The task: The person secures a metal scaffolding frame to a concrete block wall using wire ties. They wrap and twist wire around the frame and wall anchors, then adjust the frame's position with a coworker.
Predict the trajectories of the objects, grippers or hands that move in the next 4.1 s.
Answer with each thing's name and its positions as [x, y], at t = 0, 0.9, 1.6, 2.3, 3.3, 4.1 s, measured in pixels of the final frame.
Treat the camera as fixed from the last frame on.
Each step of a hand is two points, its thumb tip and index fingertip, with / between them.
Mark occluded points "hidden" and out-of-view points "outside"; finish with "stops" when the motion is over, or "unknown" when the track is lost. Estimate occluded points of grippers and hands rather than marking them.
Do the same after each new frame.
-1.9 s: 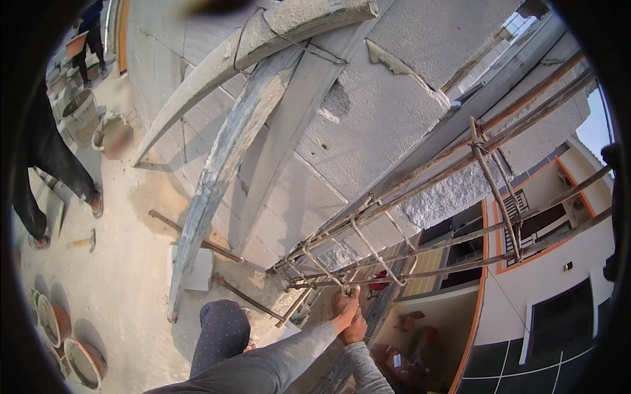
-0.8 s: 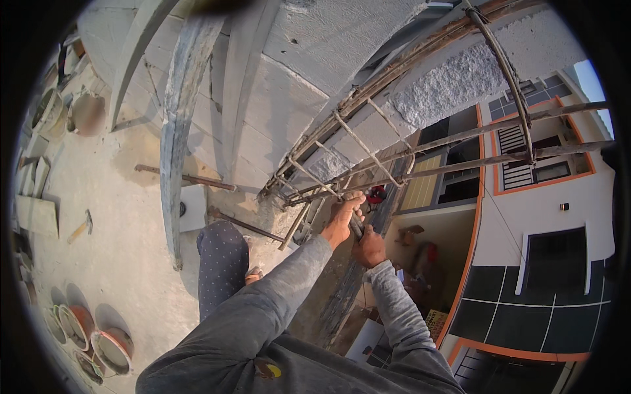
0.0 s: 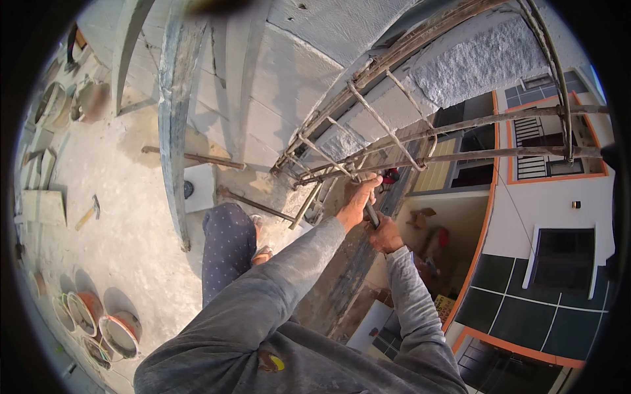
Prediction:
steel tie-wire pincers: [369, 207] [353, 205] [305, 243] [230, 198] stops
thin tie wire: hidden hidden [321, 303] [240, 214] [316, 205] [314, 170]
left hand: [375, 174]/[374, 177] [363, 176]/[358, 177] [313, 232]/[310, 229] [246, 208]/[244, 207] [289, 178]/[289, 172] [286, 166]/[278, 157]
right hand: [365, 228]/[367, 219] [345, 228]/[344, 232] [306, 272]/[306, 263] [248, 216]/[246, 210] [321, 226]/[322, 225] [325, 183]/[325, 182]

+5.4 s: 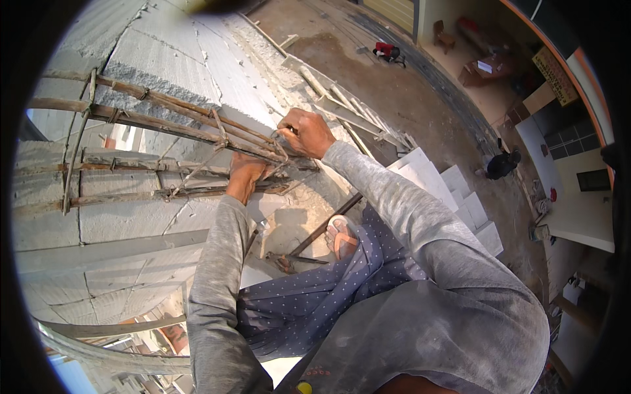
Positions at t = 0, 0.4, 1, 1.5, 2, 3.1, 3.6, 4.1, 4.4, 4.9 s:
thin tie wire: [276, 141] [274, 141] [278, 144] [280, 143] [280, 146] [286, 152] [284, 156] [286, 150] [285, 149] [285, 132]
left hand: [268, 163]/[264, 155] [276, 156]/[272, 156] [273, 160]/[267, 153] [278, 154]/[276, 156] [278, 158]/[279, 154] [269, 164]/[262, 167] [268, 153]/[254, 155] [265, 152]/[258, 155] [269, 152]/[255, 156] [262, 154]/[257, 155]
right hand: [281, 131]/[283, 128] [282, 134]/[273, 131] [285, 135]/[280, 132] [293, 136]/[286, 133] [297, 151]/[290, 143] [306, 152]/[306, 148] [300, 162]/[307, 159] [299, 151]/[302, 147] [299, 145]/[300, 141] [300, 123]/[299, 116]

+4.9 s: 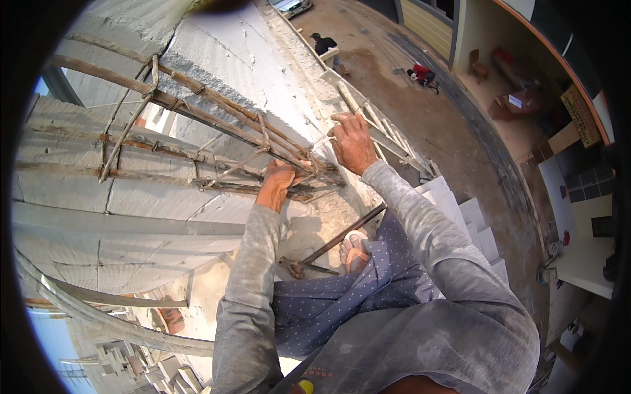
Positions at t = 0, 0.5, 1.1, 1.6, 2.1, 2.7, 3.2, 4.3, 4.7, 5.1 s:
left hand: [292, 161]/[287, 161] [288, 158]/[290, 158] [308, 168]/[301, 164] [300, 175]/[289, 172] [300, 169]/[296, 168] [302, 174]/[283, 165] [302, 174]/[296, 166] [308, 166]/[298, 165] stops
right hand: [333, 138]/[333, 131] [322, 146]/[326, 145] [313, 138]/[311, 146] [325, 143]/[323, 145] [319, 142]/[317, 144] [326, 151]/[320, 147] [330, 153]/[331, 154] [318, 141]/[321, 130] [311, 142]/[317, 138] [316, 147]/[309, 140]

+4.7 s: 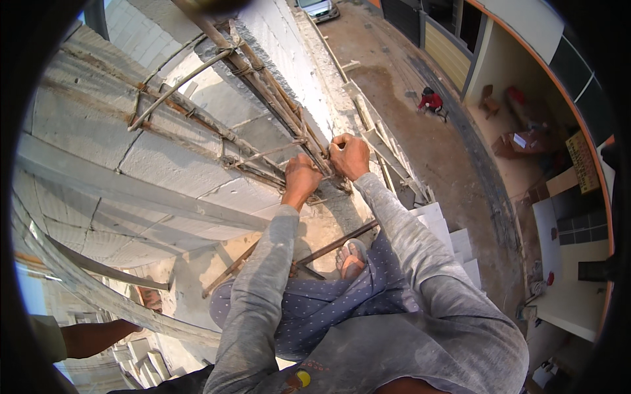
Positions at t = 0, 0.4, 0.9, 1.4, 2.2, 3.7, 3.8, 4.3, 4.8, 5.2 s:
thin tie wire: [328, 150] [326, 153] [320, 154] [310, 149] [311, 154] hidden hidden [331, 158] stops
left hand: [320, 169]/[309, 164] [319, 169]/[309, 165] [316, 165]/[311, 163] [299, 151]/[298, 152] [304, 168]/[300, 164] [332, 153]/[335, 142] [330, 156]/[330, 147] [323, 159]/[316, 156] [316, 156]/[308, 156] [319, 164]/[315, 160]
right hand: [330, 146]/[335, 143] [334, 152]/[330, 143] [330, 155]/[324, 147] [323, 157]/[319, 144] [322, 156]/[324, 153] [353, 136]/[353, 131] [353, 143]/[347, 140] [341, 159]/[338, 154] [337, 161]/[338, 158] [339, 155]/[342, 153]

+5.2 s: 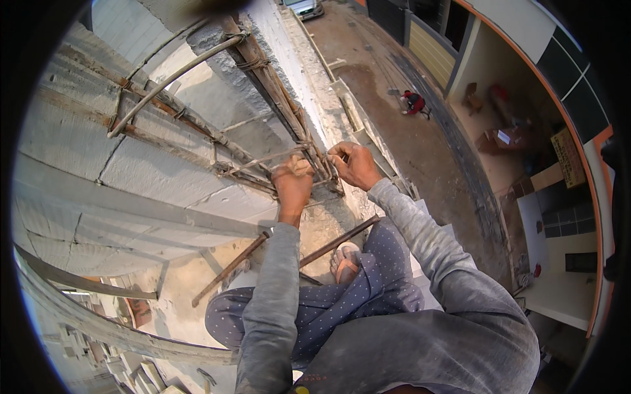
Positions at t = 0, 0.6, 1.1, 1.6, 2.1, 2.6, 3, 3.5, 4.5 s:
thin tie wire: [323, 158] [317, 158] [316, 164] [325, 162] [320, 160] [320, 154] [320, 155] [324, 159] [340, 160]
left hand: [312, 167]/[307, 163] [308, 177]/[301, 171] [307, 173]/[302, 165] [311, 171]/[306, 163] [314, 167]/[308, 162] [313, 168]/[306, 162] [314, 169]/[306, 167] [321, 182]/[311, 170] [283, 254]/[276, 252]
right hand: [332, 158]/[335, 154] [330, 159]/[322, 154] [326, 162]/[330, 156] [334, 163]/[337, 160] [338, 165]/[328, 157] [337, 162]/[330, 157] [327, 158]/[329, 152] [325, 148]/[327, 148] [347, 261]/[346, 254]

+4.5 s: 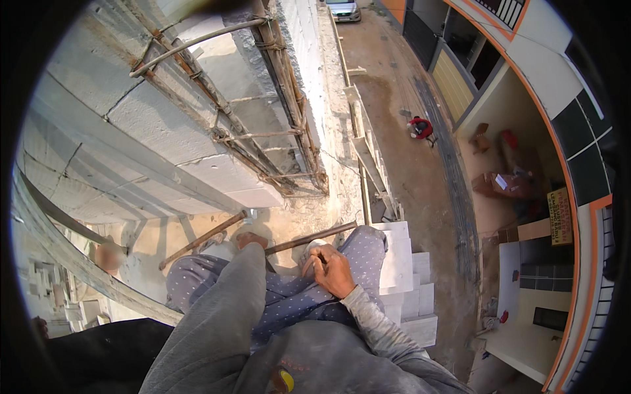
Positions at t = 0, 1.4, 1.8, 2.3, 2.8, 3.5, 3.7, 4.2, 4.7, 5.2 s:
steel tie-wire pincers: hidden [345, 155] [340, 134] [341, 142] [345, 162] [338, 181] [350, 172] [349, 187] [353, 183] [355, 174]
thin tie wire: [333, 159] [327, 163] [329, 149] [325, 153] [322, 154] [322, 158] [321, 155] [322, 160] stops
left hand: [258, 238]/[251, 235] [335, 165]/[344, 145] [343, 152]/[351, 135] [342, 153]/[351, 139] [333, 146]/[349, 137] [345, 196]/[328, 190] [341, 176]/[336, 170] [343, 169]/[333, 172] [344, 158]/[353, 164] [347, 152]/[356, 157]
right hand: [317, 257]/[318, 250] [369, 176]/[368, 154] [362, 158]/[358, 136] [362, 162]/[360, 142] [356, 176]/[360, 178] [343, 202]/[354, 201] [364, 202]/[380, 203] [343, 225]/[346, 231] [368, 215]/[376, 214] [371, 210]/[381, 210]

